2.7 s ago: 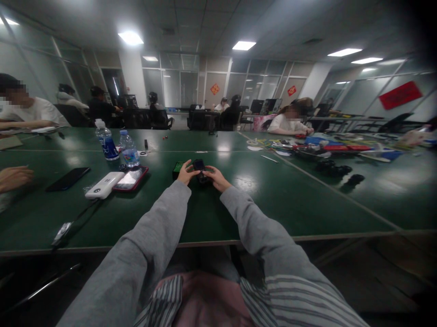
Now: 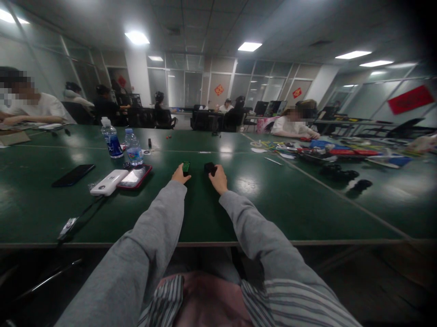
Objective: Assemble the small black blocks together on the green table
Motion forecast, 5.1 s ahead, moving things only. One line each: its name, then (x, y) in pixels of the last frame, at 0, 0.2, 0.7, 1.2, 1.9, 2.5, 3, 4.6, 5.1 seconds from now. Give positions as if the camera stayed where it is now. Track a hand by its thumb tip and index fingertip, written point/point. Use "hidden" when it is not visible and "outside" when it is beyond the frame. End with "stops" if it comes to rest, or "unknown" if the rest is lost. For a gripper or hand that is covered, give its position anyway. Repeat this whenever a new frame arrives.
black plastic block casing: (210, 169) (208, 169) (198, 172) (201, 170) (201, 169) (203, 169) (208, 172) stops
black plastic block casing: (186, 169) (186, 169) (186, 169) (187, 169) (189, 169) (188, 166) (190, 166) (190, 164) (184, 156)
left hand: (192, 178)/(183, 163) (192, 177)/(184, 164) (191, 177)/(184, 164) (191, 177)/(185, 164) (194, 176)/(188, 166) (188, 165)/(185, 165) (187, 164)/(186, 163) (190, 167)/(189, 167) (187, 155)/(187, 156)
right hand: (210, 174)/(215, 167) (209, 175)/(211, 166) (200, 179)/(199, 170) (204, 176)/(207, 167) (200, 176)/(203, 168) (203, 174)/(206, 166) unknown

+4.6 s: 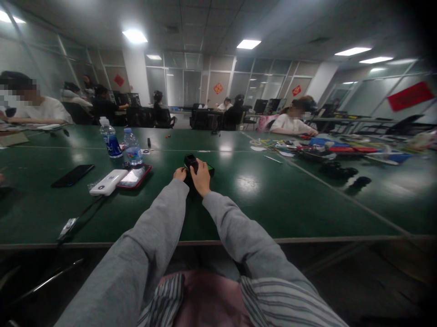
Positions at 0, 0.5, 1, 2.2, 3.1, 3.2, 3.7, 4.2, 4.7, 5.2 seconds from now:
black plastic block casing: (210, 171) (210, 171) (206, 168) (207, 167) (204, 163) (212, 156) (217, 165) (222, 169) (219, 166) (218, 167)
black plastic block casing: (190, 163) (184, 155) (175, 167) (176, 171) (176, 169) (177, 168) (177, 168) (178, 168) (179, 168) (182, 170)
left hand: (190, 166)/(189, 166) (187, 154)/(187, 156) (175, 163)/(174, 167) (174, 164)/(170, 165) (178, 162)/(174, 159) (191, 166)/(187, 160) (194, 176)/(196, 170) unknown
right hand: (194, 167)/(198, 159) (189, 169)/(192, 158) (207, 169)/(215, 162) (208, 172)/(213, 166) (207, 169)/(207, 160) (213, 164)/(214, 155) (216, 167)/(218, 162) (204, 172)/(203, 170) (218, 169)/(220, 164) (205, 169)/(207, 164)

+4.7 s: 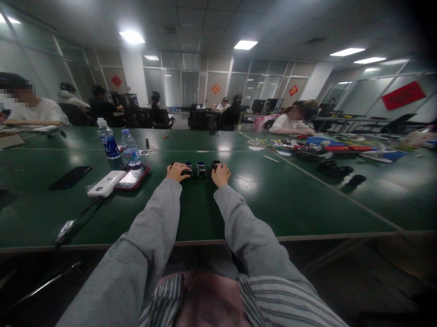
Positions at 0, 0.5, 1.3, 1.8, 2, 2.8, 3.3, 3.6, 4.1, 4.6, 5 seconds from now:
left hand: (190, 175)/(191, 170) (188, 177)/(184, 165) (186, 179)/(183, 163) (181, 179)/(177, 162) (184, 179)/(177, 161) (188, 176)/(183, 164) (189, 175)/(187, 166) (183, 165)/(182, 164) (177, 162)/(174, 165) (171, 164)/(170, 169) (170, 165)/(171, 169)
right hand: (215, 169)/(217, 164) (203, 169)/(204, 164) (215, 163)/(213, 161) (213, 170)/(212, 164) (212, 170)/(211, 164) (203, 173)/(201, 170) (204, 172)/(203, 168) (208, 171)/(204, 167) (212, 172)/(213, 166) stops

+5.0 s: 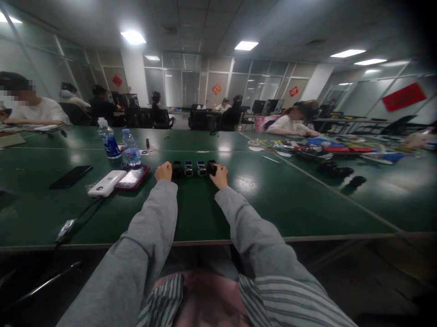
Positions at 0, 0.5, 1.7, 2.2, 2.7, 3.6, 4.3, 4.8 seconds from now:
black plastic block casing: (212, 168) (213, 167) (228, 173) (338, 207) (326, 203) stops
right hand: (213, 174)/(215, 165) (215, 168)/(220, 167) (232, 175)/(234, 170) (336, 209)/(352, 203) (293, 179)/(311, 166) (205, 171)/(206, 168) (211, 169)/(209, 167) (207, 174)/(209, 168)

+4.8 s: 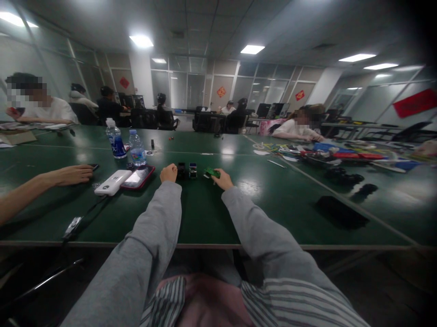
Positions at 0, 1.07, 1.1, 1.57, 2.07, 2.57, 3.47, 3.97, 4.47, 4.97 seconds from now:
black plastic block casing: (341, 213) (341, 213) (341, 213) (341, 213) (337, 209) (220, 181) (213, 167) stops
green-based circuit module: (212, 174) (344, 200) (345, 201) (354, 207) (338, 205) (220, 178) (216, 169) (213, 164) stops
right hand: (213, 176)/(214, 170) (341, 205)/(353, 199) (341, 205)/(352, 199) (348, 209)/(357, 200) (332, 210)/(339, 204) (223, 185)/(221, 176) (204, 174)/(205, 163) (200, 180)/(200, 173) (200, 178)/(203, 172) (208, 172)/(207, 171)

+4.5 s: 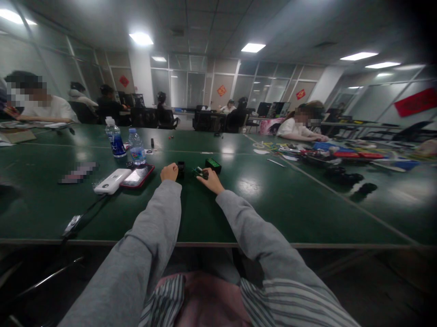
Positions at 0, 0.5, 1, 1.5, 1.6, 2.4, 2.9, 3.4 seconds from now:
left hand: (176, 167)/(176, 171) (176, 167)/(176, 172) (175, 167)/(176, 171) (176, 167)/(176, 171) (176, 167)/(176, 171) (180, 166)/(176, 164) (185, 169)/(178, 164) (189, 171)/(180, 164)
right hand: (200, 177)/(203, 171) (207, 171)/(206, 171) (202, 174)/(206, 168) (202, 179)/(199, 169) (201, 179)/(199, 168) stops

